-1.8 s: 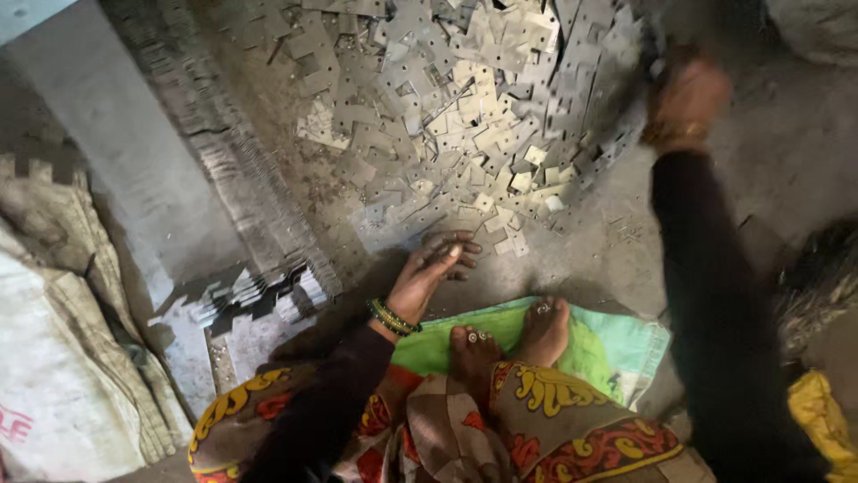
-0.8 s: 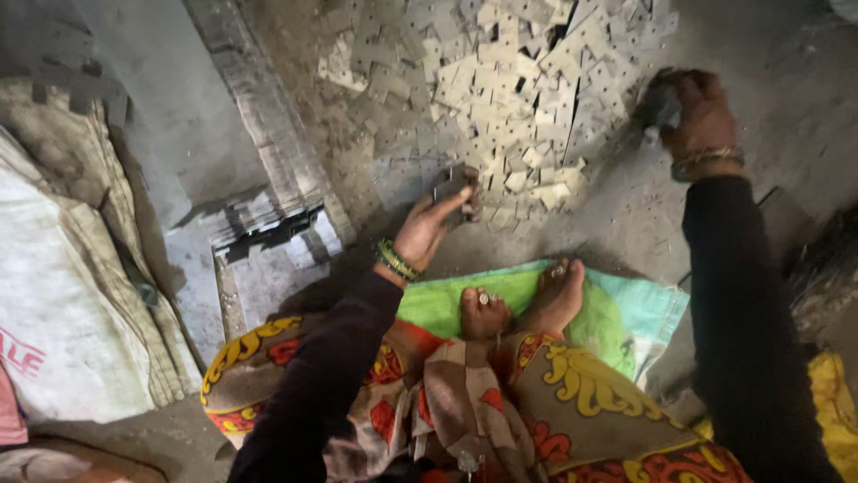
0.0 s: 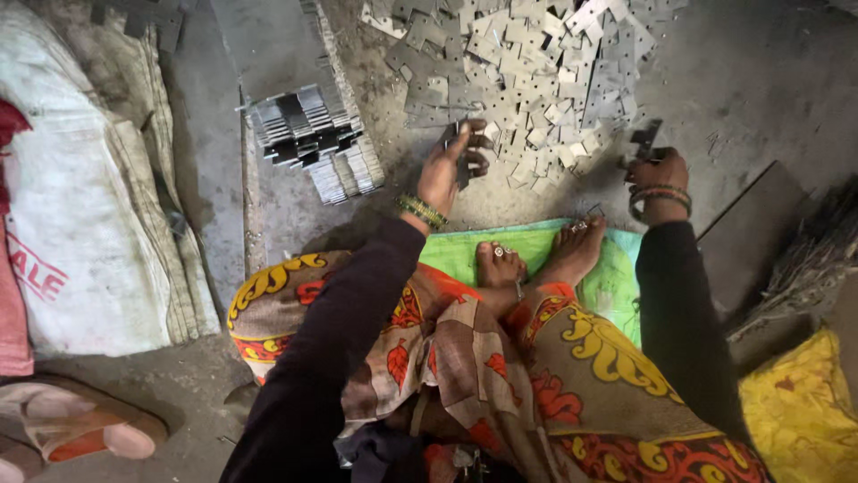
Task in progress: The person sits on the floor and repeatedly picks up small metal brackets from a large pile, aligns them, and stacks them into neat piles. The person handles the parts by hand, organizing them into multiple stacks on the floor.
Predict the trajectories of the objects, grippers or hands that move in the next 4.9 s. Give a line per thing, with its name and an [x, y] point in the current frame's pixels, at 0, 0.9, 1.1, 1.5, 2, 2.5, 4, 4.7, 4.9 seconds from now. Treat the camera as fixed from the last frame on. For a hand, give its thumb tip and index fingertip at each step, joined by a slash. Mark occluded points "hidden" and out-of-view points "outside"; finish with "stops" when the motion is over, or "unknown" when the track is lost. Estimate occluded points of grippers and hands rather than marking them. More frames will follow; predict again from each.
stack of metal brackets: [459, 152] [492, 161] [486, 154] [485, 147] [472, 147] [467, 155] [482, 171] [478, 155] [476, 149]
left hand: [464, 125]/[485, 125] [478, 130]/[516, 144] [489, 136]/[515, 145] [495, 155]/[509, 151] [471, 124]/[496, 122] [471, 129]/[491, 127] [487, 134]/[516, 154] [470, 133]/[496, 143] [482, 140]/[495, 142]
right hand: [627, 159]/[655, 154] [612, 60]/[605, 33] [649, 15]/outside [640, 30]/[636, 2] [604, 98]/[613, 72] [631, 114]/[649, 95] [606, 117]/[616, 96] [583, 119]/[589, 81] [663, 58]/[675, 27]

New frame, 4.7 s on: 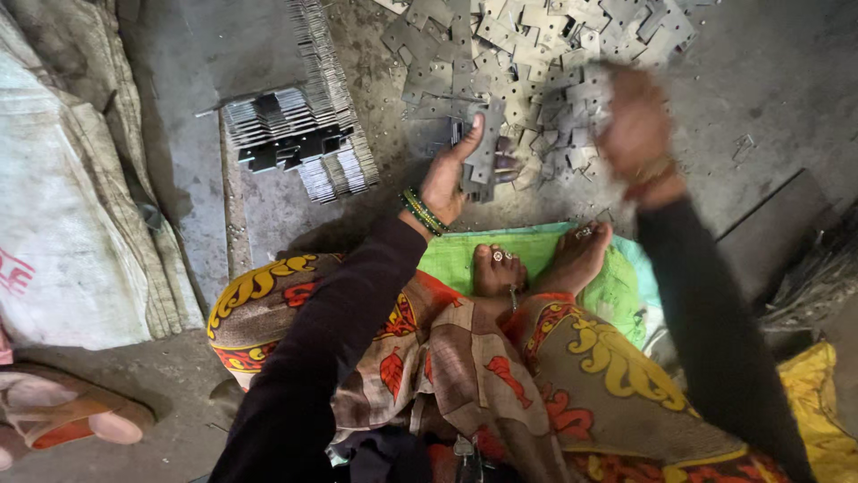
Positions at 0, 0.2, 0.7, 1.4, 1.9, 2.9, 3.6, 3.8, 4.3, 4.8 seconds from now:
stack of metal brackets: [483, 150] [481, 145] [495, 162] [476, 156] [468, 144] [473, 148] [443, 122] [445, 123] [479, 148] [467, 143]
left hand: [476, 127]/[502, 138] [488, 136]/[501, 137] [479, 117]/[517, 137] [425, 105]/[500, 119] [471, 112]/[493, 114] [460, 100]/[503, 108] [404, 72]/[456, 82] [405, 72]/[461, 86] [455, 96]/[512, 110] [456, 106]/[493, 105]
right hand: [593, 115]/[603, 75] [680, 51]/[695, 17] [532, 129]/[535, 106] [541, 153]/[548, 132] [717, 27]/[725, 12] [585, 80]/[614, 42] [499, 139]/[525, 89] [505, 130]/[543, 84] [596, 147]/[600, 98] [622, 164]/[629, 143]

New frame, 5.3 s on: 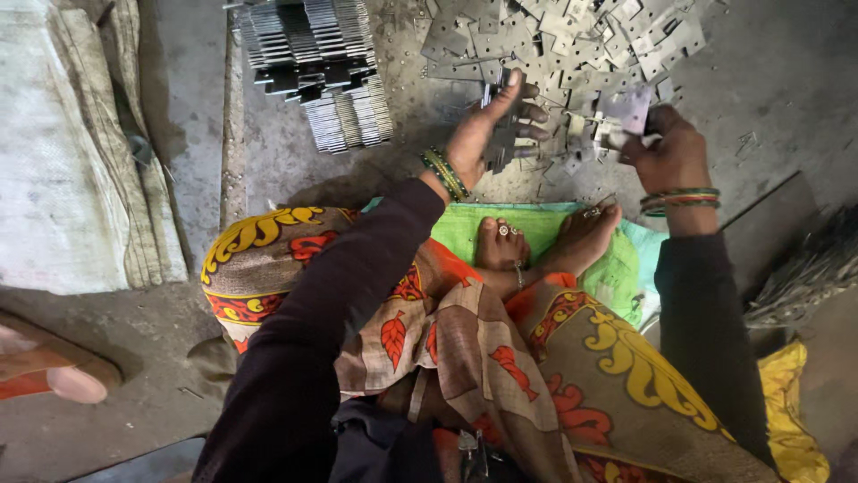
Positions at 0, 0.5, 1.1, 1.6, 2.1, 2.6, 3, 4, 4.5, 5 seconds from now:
stack of metal brackets: [503, 123] [506, 124] [494, 120] [485, 111] [495, 112] [498, 120] [512, 126] [499, 104] [501, 101] [508, 104]
left hand: [512, 76]/[540, 95] [514, 82]/[536, 97] [506, 77]/[523, 93] [497, 70]/[514, 81] [504, 73]/[517, 87] [515, 84]/[526, 97] [515, 90]/[542, 106] [475, 62]/[531, 64] [510, 65]/[539, 81] [492, 70]/[534, 73]
right hand: [616, 141]/[628, 119] [607, 113]/[625, 82] [583, 134]/[595, 118] [582, 158]/[586, 132] [688, 145]/[703, 120] [605, 159]/[613, 132] [574, 132]/[588, 120] [584, 107]/[586, 91] [585, 119]/[603, 98] [549, 174]/[577, 145]

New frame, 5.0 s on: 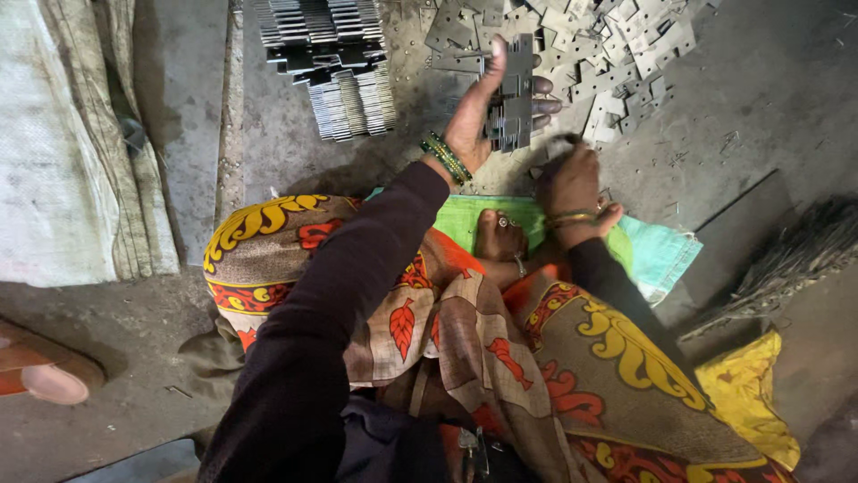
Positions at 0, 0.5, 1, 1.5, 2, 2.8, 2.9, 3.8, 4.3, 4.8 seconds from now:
stack of metal brackets: [511, 94] [519, 109] [519, 129] [524, 123] [531, 122] [528, 125] [530, 122] [511, 76] [507, 62] [520, 77]
left hand: [498, 58]/[536, 64] [514, 70]/[542, 88] [532, 92]/[545, 105] [541, 99]/[557, 115] [540, 97]/[563, 108] [538, 100]/[550, 103] [540, 98]/[552, 104] [492, 41]/[550, 33] [520, 60]/[536, 44] [529, 53]/[554, 50]
right hand: [544, 167]/[572, 140] [596, 132]/[623, 130] [644, 117]/[646, 109] [659, 99]/[678, 93] [596, 139]/[646, 119] [623, 156]/[641, 149] [638, 139]/[648, 132] [615, 114]/[636, 76] [601, 87]/[619, 72] [615, 98]/[640, 41]

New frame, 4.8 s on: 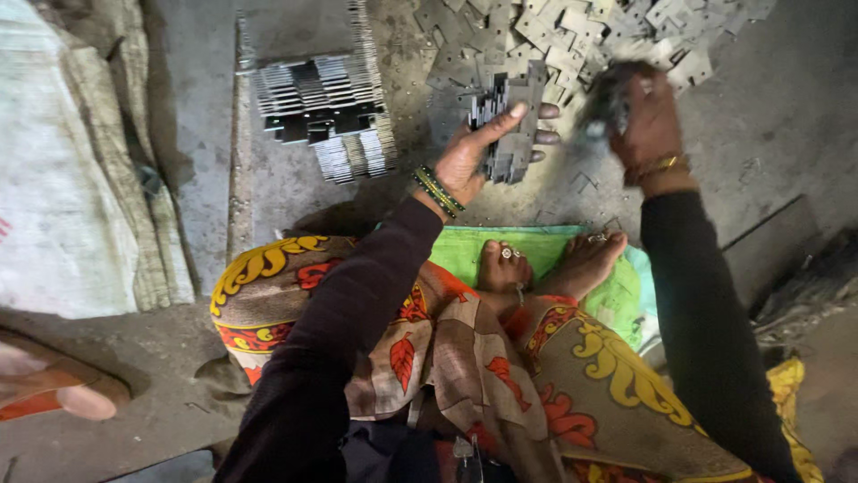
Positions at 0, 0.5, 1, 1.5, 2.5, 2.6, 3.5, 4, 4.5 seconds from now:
stack of metal brackets: [509, 125] [509, 149] [505, 129] [504, 117] [482, 103] [478, 104] [487, 114] [497, 124] [515, 127]
left hand: [516, 106]/[544, 97] [504, 100]/[549, 113] [493, 95]/[534, 90] [501, 97]/[541, 96] [496, 92]/[499, 83] [490, 90]/[491, 76] [503, 97]/[513, 86] [494, 101]/[516, 90] [507, 109]/[535, 103]
right hand: [614, 129]/[637, 74] [552, 130]/[584, 80] [583, 131]/[600, 103] [605, 131]/[618, 118] [579, 183]/[596, 157] [583, 181]/[596, 155] [587, 151]/[604, 125] [575, 148]/[590, 135] [618, 114]/[618, 108]

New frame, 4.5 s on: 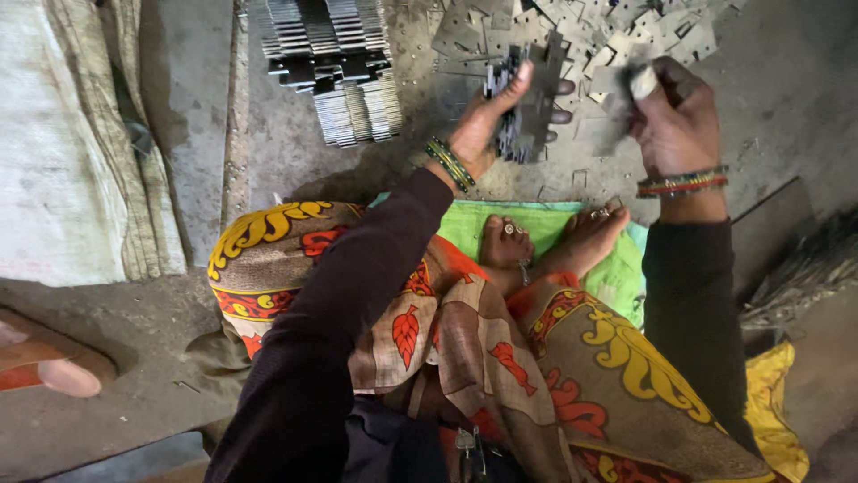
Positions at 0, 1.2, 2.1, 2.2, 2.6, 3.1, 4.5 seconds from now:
stack of metal brackets: [527, 101] [516, 76] [513, 111] [523, 109] [520, 96] [512, 82] [487, 75]
left hand: [520, 79]/[547, 77] [515, 59]/[538, 59] [512, 67]/[538, 76] [521, 71]/[543, 79] [515, 62]/[549, 73] [502, 51]/[541, 54] [466, 47]/[489, 26]
right hand: [631, 90]/[630, 85] [630, 45]/[639, 31] [628, 35]/[632, 13] [611, 26]/[621, 5] [686, 25]/[713, 1] [585, 70]/[612, 67] [565, 121]/[565, 96]

